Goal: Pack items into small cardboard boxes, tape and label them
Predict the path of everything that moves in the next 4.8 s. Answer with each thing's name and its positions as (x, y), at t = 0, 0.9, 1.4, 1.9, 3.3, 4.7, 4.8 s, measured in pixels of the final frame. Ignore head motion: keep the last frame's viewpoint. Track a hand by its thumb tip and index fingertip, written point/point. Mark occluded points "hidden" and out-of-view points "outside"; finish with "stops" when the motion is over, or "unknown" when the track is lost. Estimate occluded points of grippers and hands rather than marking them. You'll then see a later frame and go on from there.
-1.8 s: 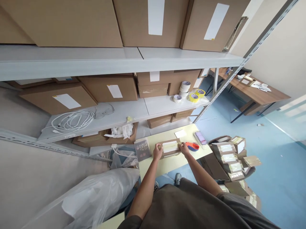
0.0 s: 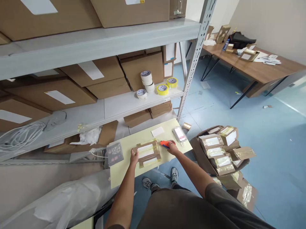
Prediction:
small cardboard box: (146, 152) (154, 153) (156, 155) (155, 157) (156, 157) (159, 156) (159, 156)
orange and blue tape dispenser: (165, 144) (161, 144) (157, 150) (157, 150) (149, 151) (153, 153) (153, 152)
left hand: (137, 150)/(132, 148) (145, 149)/(141, 147) (147, 150)/(140, 148) (147, 147)/(148, 146) (144, 159)/(140, 155) (151, 162)/(147, 146) (151, 161)/(146, 145)
right hand: (168, 149)/(167, 145) (163, 149)/(163, 144) (158, 155)/(158, 150) (156, 154)/(155, 149) (147, 150)/(152, 149) (153, 153)/(154, 149) (153, 153)/(154, 149)

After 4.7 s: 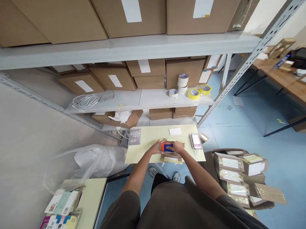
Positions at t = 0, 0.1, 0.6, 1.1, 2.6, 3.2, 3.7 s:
orange and blue tape dispenser: (167, 148) (167, 147) (168, 147) (169, 147) (173, 147) (177, 150) (177, 149)
right hand: (167, 147)/(169, 144) (168, 147)/(169, 144) (168, 147)/(170, 145) (169, 146)/(172, 145) (173, 146)/(176, 146) (178, 148)/(182, 149) (177, 148)/(182, 148)

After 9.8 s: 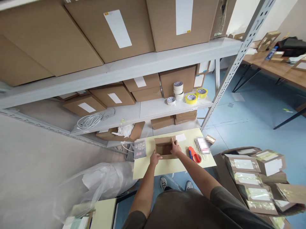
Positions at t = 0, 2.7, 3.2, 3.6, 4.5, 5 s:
small cardboard box: (165, 149) (166, 155) (166, 155) (165, 151) stops
grey patterned plastic pouch: (140, 149) (162, 144) (164, 149) (162, 148) (163, 151) (163, 151)
left hand: (162, 158)/(161, 157) (162, 148)/(162, 150) (168, 154)/(168, 156) (153, 153)/(151, 149) (166, 164)/(161, 154) (159, 146)/(157, 141)
right hand: (173, 152)/(172, 140) (169, 142)/(167, 138) (169, 144)/(164, 139) (171, 144)/(168, 137) (174, 153)/(175, 144) (173, 164)/(170, 150)

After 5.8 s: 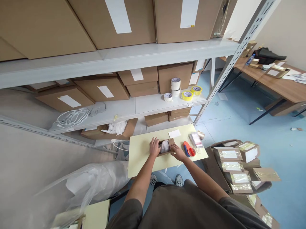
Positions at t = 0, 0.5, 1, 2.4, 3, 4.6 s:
small cardboard box: (165, 147) (165, 147) (164, 147) (153, 150) (151, 151) (155, 149)
orange and blue tape dispenser: (189, 149) (189, 149) (189, 149) (148, 146) (146, 150) (151, 147)
left hand: (160, 146)/(159, 140) (159, 150)/(160, 146) (156, 147)/(152, 142) (147, 148)/(142, 145) (143, 144)/(146, 146) (143, 150)/(142, 150)
right hand: (171, 154)/(169, 147) (173, 146)/(172, 140) (179, 146)/(179, 139) (152, 148)/(154, 148) (151, 151)/(154, 150) (157, 149)/(159, 147)

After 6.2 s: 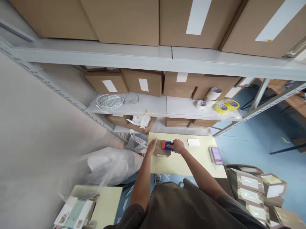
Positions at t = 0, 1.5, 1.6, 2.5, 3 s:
small cardboard box: (162, 149) hidden hidden (183, 151) (168, 147)
orange and blue tape dispenser: (168, 146) (169, 147) (169, 148) (210, 158) (175, 144)
right hand: (167, 145)/(173, 146) (169, 148)/(173, 148) (169, 148)/(173, 148) (209, 158)/(214, 160) (175, 146)/(180, 145)

